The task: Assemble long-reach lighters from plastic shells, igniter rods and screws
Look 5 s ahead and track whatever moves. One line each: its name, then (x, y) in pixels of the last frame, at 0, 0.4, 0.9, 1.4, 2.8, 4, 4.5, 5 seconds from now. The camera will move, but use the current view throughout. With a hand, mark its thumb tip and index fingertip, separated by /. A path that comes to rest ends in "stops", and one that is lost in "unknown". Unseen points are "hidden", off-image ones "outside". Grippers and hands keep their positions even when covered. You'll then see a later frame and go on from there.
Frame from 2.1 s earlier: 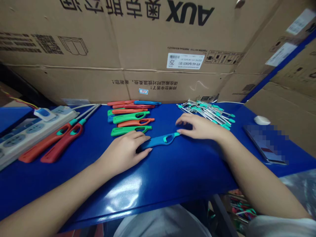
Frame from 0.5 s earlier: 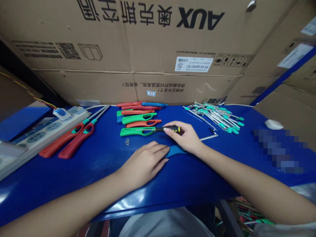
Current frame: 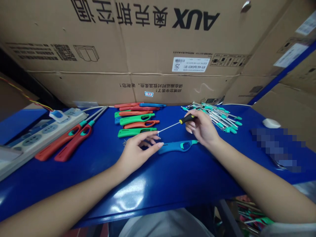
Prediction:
blue long-reach lighter: (179, 146) (179, 146) (179, 146) (172, 146) (173, 147) stops
black and yellow screwdriver: (183, 120) (180, 124) (180, 126) (168, 123) (167, 126) (165, 127) (171, 128) (166, 127)
small metal screw: (158, 132) (157, 139) (160, 143) (160, 146) stops
left hand: (162, 144)/(160, 133) (160, 142)/(158, 141) (162, 147)/(161, 148) (163, 149)/(162, 151) (162, 153)/(165, 143) (164, 155)/(167, 146) (164, 154)/(167, 146) (165, 155)/(170, 145)
right hand: (189, 110)/(190, 117) (185, 114)/(186, 121) (180, 115)/(187, 120) (163, 122)/(162, 103) (165, 131)/(163, 109) (166, 123)/(161, 108) (162, 132)/(159, 116) (172, 120)/(156, 107)

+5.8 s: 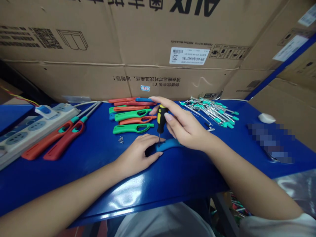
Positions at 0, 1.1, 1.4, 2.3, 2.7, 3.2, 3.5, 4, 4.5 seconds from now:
black and yellow screwdriver: (161, 122) (165, 123) (167, 124) (163, 124) (163, 127) (167, 127) (167, 125) (162, 124) (162, 127)
right hand: (168, 116)/(150, 104) (167, 118)/(155, 104) (158, 131)/(154, 110) (167, 118)/(152, 106) (165, 122)/(154, 109) (162, 127)/(155, 112) (158, 129)/(155, 113) (168, 118)/(151, 105) (161, 125)/(151, 111)

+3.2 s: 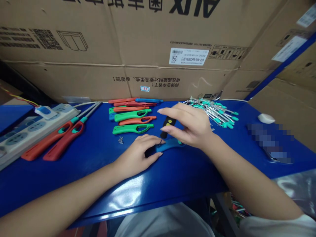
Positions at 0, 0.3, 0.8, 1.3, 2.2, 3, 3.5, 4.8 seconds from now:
blue long-reach lighter: (172, 143) (172, 143) (172, 143) (172, 143) (171, 144) (169, 144) (167, 146) (64, 132)
left hand: (162, 153)/(167, 145) (163, 153)/(167, 144) (162, 153)/(167, 144) (162, 153)/(166, 145) (162, 152)/(166, 143) (162, 152)/(167, 143) (161, 152)/(165, 147) (81, 124)/(68, 127)
right hand: (161, 128)/(155, 112) (158, 129)/(155, 114) (167, 118)/(150, 106) (160, 125)/(150, 112) (166, 122)/(146, 114) (165, 124)/(146, 112) (164, 129)/(147, 130) (189, 123)/(182, 119)

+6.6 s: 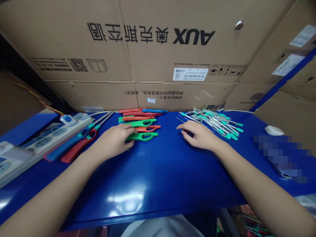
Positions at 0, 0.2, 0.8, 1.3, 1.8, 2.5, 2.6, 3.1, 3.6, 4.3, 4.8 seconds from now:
green lighter shell half: (140, 136) (140, 136) (162, 152) (169, 147) (171, 165) (169, 160) (167, 159) (165, 156) (163, 153) stops
green lighter shell half: (140, 139) (140, 139) (162, 155) (152, 149) (162, 147) (163, 143) (163, 143) (165, 143) (163, 141) stops
metal igniter rod with teal collar and wires: hidden hidden hidden hidden hidden hidden hidden hidden (222, 109) (216, 108) (212, 115)
left hand: (132, 140)/(136, 136) (131, 140)/(137, 135) (157, 158)/(161, 147) (154, 155)/(158, 138) (154, 155)/(157, 143) (159, 167)/(160, 161) (157, 164)/(159, 158) (157, 159)/(159, 152) (155, 157)/(156, 152) stops
right hand: (183, 133)/(176, 131) (178, 137)/(171, 136) (175, 158)/(178, 155) (178, 136)/(182, 140) (175, 155)/(182, 155) (218, 122)/(218, 119) (219, 123)/(219, 120) (220, 121)/(220, 119) (219, 110)/(219, 108) (214, 107)/(208, 111) (208, 114)/(210, 120)

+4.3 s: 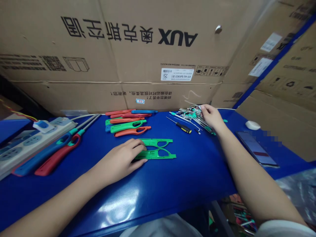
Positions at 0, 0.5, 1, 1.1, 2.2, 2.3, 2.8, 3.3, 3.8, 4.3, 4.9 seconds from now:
green lighter shell half: (154, 154) (154, 154) (154, 154) (155, 154) (148, 150) (148, 150) (145, 149) stops
green lighter shell half: (154, 142) (154, 142) (154, 142) (154, 142) (147, 138) stops
metal igniter rod with teal collar and wires: (203, 107) (200, 114) (198, 114) (197, 114) (193, 145) (193, 145) (190, 146) (178, 154) (169, 153) (169, 151) (172, 148)
left hand: (146, 159)/(146, 154) (145, 159)/(146, 154) (145, 159)/(145, 155) (145, 159)/(145, 154) (140, 155)/(139, 151) (140, 155)/(139, 151) (138, 155)/(137, 149) (151, 154)/(154, 136) (151, 157)/(155, 156) (150, 155)/(151, 154) (149, 153)/(151, 153)
right hand: (201, 106)/(196, 110) (196, 113)/(198, 119) (195, 110)/(193, 115) (195, 110)/(193, 115) (184, 130)/(182, 124) (186, 128)/(184, 123) (184, 148)/(183, 141) (168, 155)/(169, 153) (158, 161)/(160, 159) (163, 158)/(159, 157) (169, 153)/(165, 154)

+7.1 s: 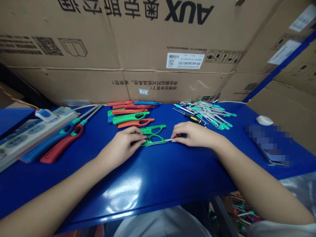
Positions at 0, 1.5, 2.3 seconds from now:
green lighter shell half: (149, 141) (151, 144) (154, 146)
left hand: (145, 140)/(148, 141) (150, 142)/(154, 143) (149, 147)/(154, 141)
right hand: (174, 140)/(173, 142) (168, 144)/(174, 143) (158, 142)/(159, 143)

